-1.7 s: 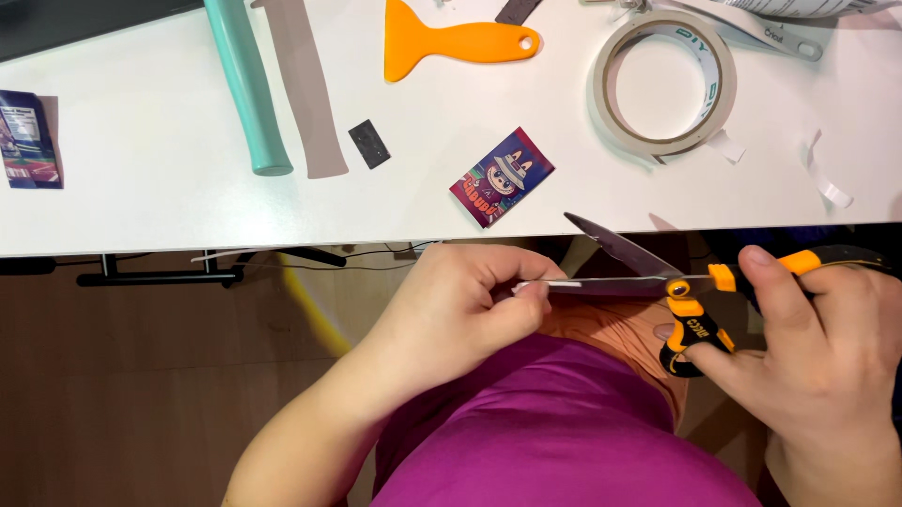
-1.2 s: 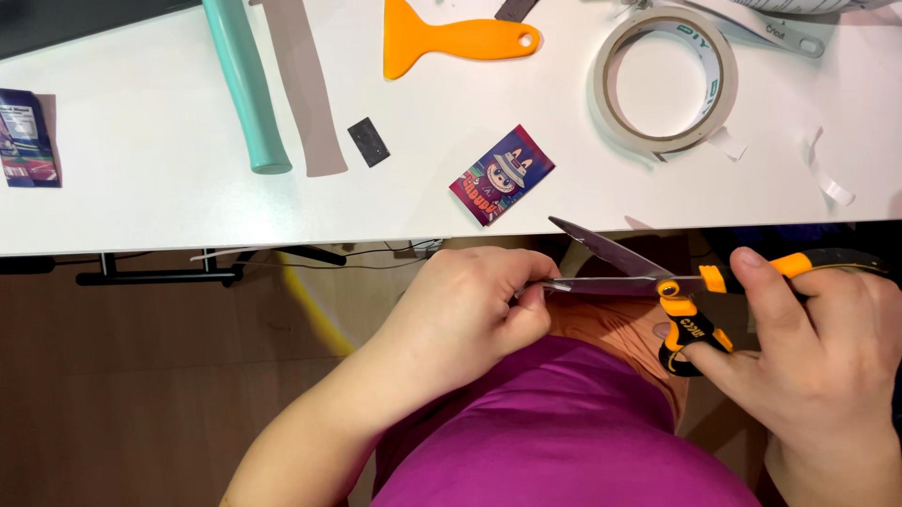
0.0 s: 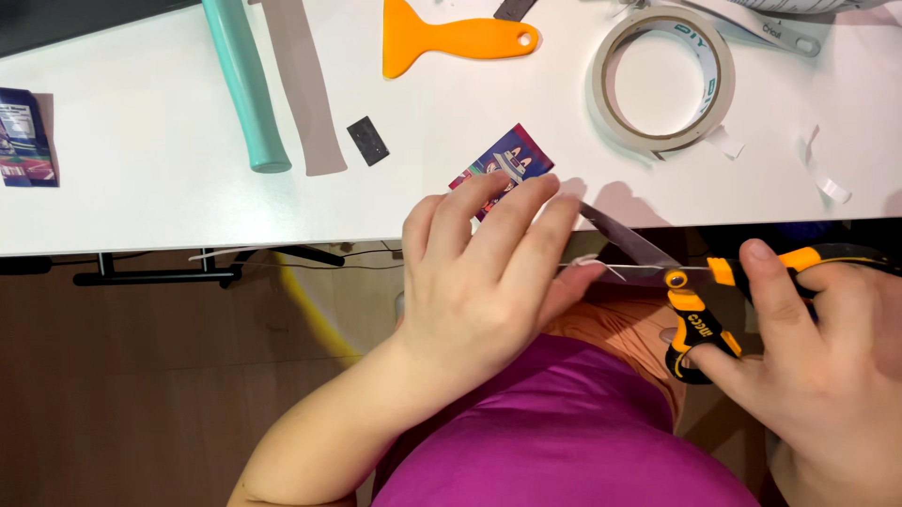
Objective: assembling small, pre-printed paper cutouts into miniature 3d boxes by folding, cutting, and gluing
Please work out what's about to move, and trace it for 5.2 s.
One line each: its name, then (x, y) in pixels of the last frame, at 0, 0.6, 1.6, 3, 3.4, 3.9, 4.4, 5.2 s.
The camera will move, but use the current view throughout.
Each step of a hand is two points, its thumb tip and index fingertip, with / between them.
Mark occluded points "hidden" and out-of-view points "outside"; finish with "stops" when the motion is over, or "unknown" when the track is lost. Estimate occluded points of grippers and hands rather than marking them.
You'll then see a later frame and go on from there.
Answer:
orange and black scissors: (696, 282) (672, 291) (687, 288) (756, 126) (673, 60) stops
thin white double-sided tape strip: (603, 266) (579, 253) (564, 241) (488, 208) (614, 296) (604, 264) (664, 310) (626, 272)
left hand: (604, 254)/(567, 194) (578, 240)/(573, 223) (564, 249)/(552, 221) (487, 219)/(487, 212) (598, 308)/(579, 304) (603, 276)/(624, 283) (645, 306)/(659, 331) (612, 273)/(697, 292)
right hand: (713, 306)/(757, 242) (684, 326)/(726, 259) (705, 309)/(746, 255) (742, 217)/(821, 101) (706, 123)/(728, 101) (613, 288)/(621, 265) (631, 310)/(640, 302) (629, 296)/(629, 300)

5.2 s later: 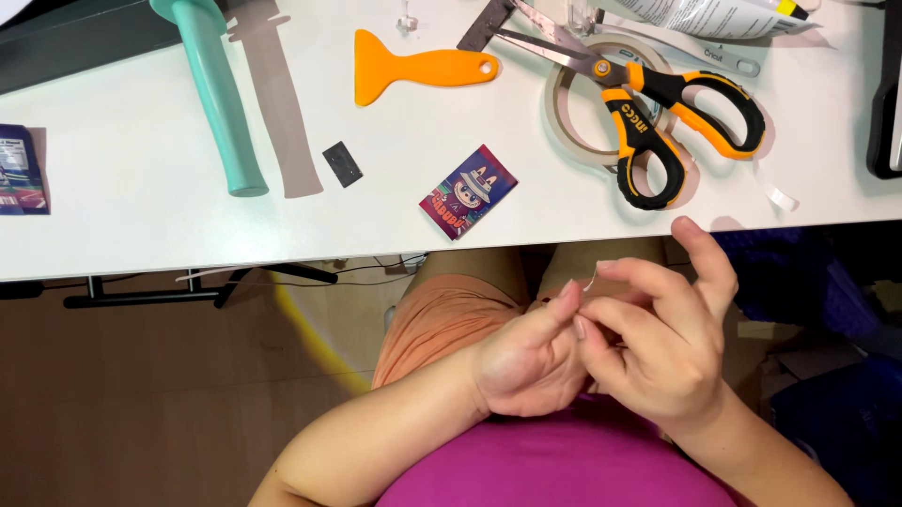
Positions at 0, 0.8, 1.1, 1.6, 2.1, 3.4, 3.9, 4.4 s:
thin white double-sided tape strip: (588, 284) (557, 317) (538, 326) (519, 315) hidden hidden hidden hidden
purple cartoon-printed paper packet: (468, 192) (468, 192) (468, 192) (468, 192) (468, 192) (495, 226) (525, 329) (525, 351)
left hand: (576, 285)/(658, 302) (543, 334)/(565, 309) (519, 324)/(537, 321) (504, 307)/(513, 312) (485, 277)/(552, 298) (487, 323)/(455, 337) (510, 309)/(533, 306) (518, 320)/(521, 331)
right hand: (587, 308)/(588, 311) (810, 197)/(802, 203) (781, 187)/(770, 185) (791, 170)/(818, 194) (563, 321)/(571, 294) (489, 258)/(465, 182) (512, 381)/(525, 300) (506, 376)/(531, 313)

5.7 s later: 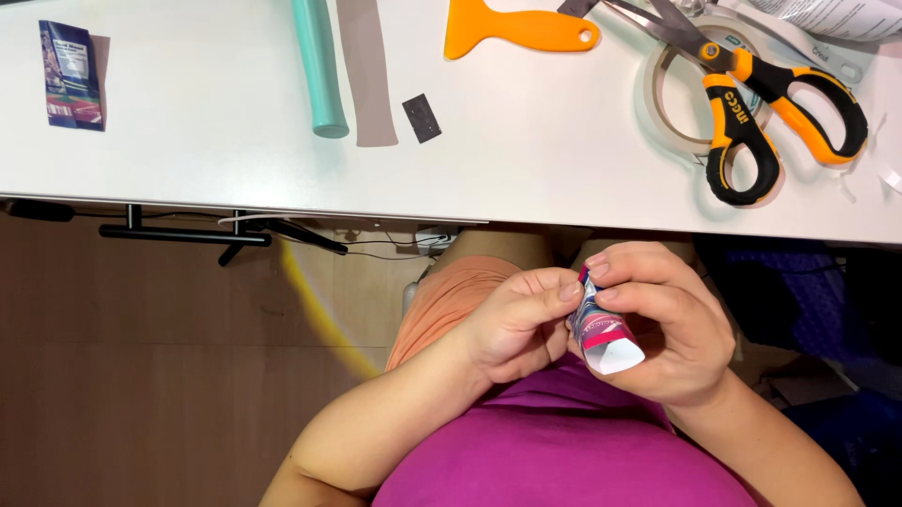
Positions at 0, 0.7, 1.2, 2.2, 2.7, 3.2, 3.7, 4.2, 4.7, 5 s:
purple cartoon-printed paper packet: (603, 327) (608, 326) (608, 336) (630, 353) (607, 315) (612, 314) (623, 297) (619, 301) (612, 312) (625, 291)
left hand: (578, 292)/(583, 304) (579, 295)/(581, 306) (574, 323)/(580, 318) (588, 307)/(583, 311) (571, 293)/(593, 258) (574, 300)/(587, 278) (578, 302)/(583, 275) (580, 291)/(579, 290) (587, 271)/(590, 283) (595, 318)/(577, 237)
right hand: (575, 338)/(603, 296) (571, 336)/(605, 285) (569, 344)/(606, 301) (597, 369)/(623, 320) (574, 317)/(606, 280) (592, 309)/(609, 278) (614, 319)/(631, 263) (603, 324)/(617, 272) (587, 324)/(611, 285) (603, 311)/(638, 268)

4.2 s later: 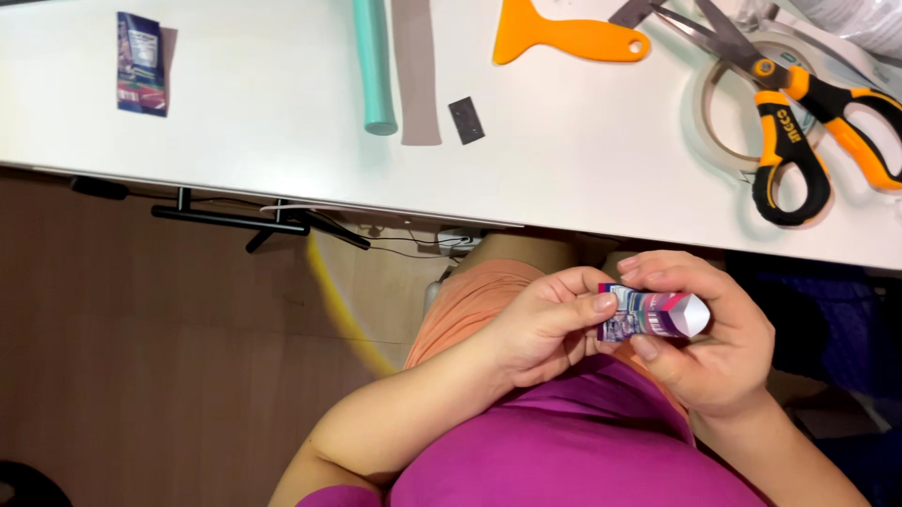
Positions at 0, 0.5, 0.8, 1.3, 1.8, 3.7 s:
purple cartoon-printed paper packet: (651, 313) (645, 323) (664, 302) (671, 276) (637, 269) (607, 389)
left hand: (611, 300)/(610, 299) (620, 281)/(622, 293) (630, 328)/(616, 245) (629, 300)/(638, 284) (643, 286)/(635, 239) (575, 406)/(646, 404)
right hand: (635, 334)/(653, 283) (620, 333)/(648, 296) (638, 321)/(677, 281) (663, 314)/(678, 260) (682, 345)/(654, 277) unknown

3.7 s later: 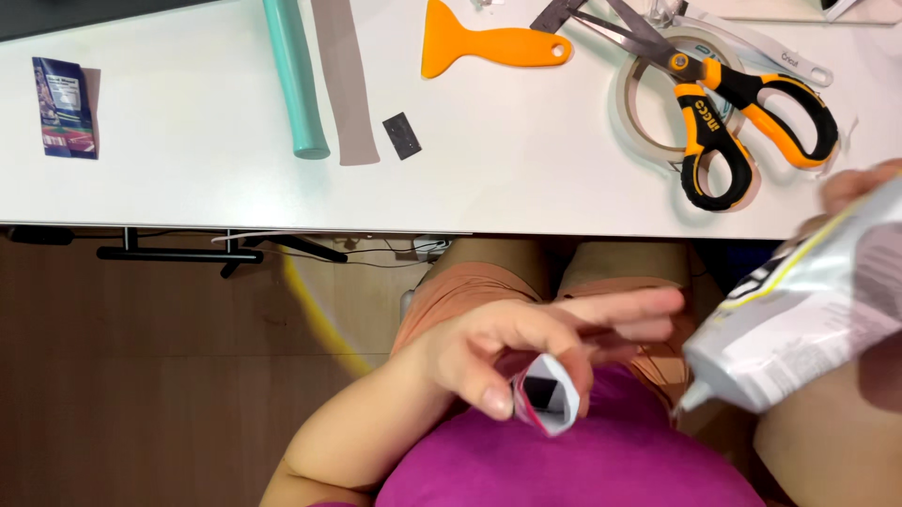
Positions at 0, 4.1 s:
purple cartoon-printed paper packet: (544, 393) (633, 323)
left hand: (513, 413)/(582, 404) (634, 353)/(635, 291)

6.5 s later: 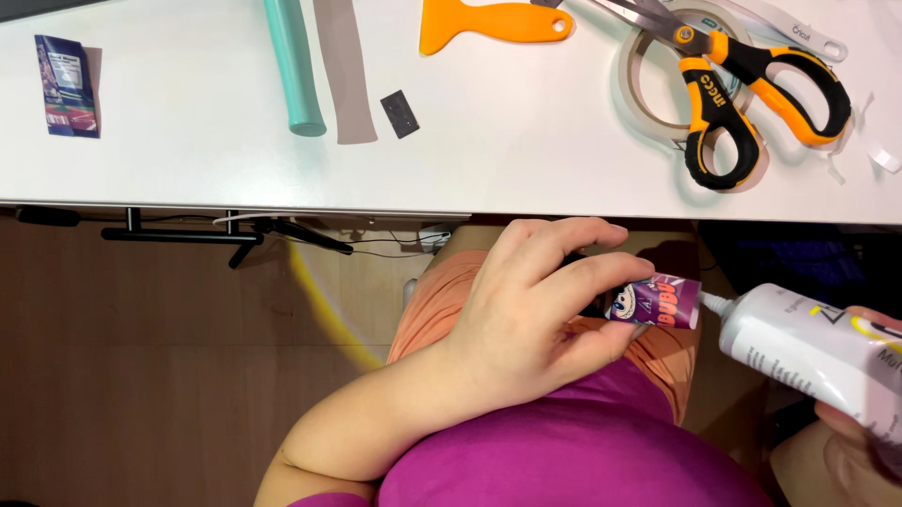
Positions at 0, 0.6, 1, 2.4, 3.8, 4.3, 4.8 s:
silver multipurpose adhesive tube: hidden hidden (819, 350) (795, 362) (810, 332) (815, 318) (821, 305)
left hand: (635, 309)/(644, 268) (633, 299)/(649, 268) (633, 294)/(656, 275) (610, 289)/(645, 276) (654, 339)/(661, 278) (653, 335)/(654, 270) (648, 328)/(644, 262)

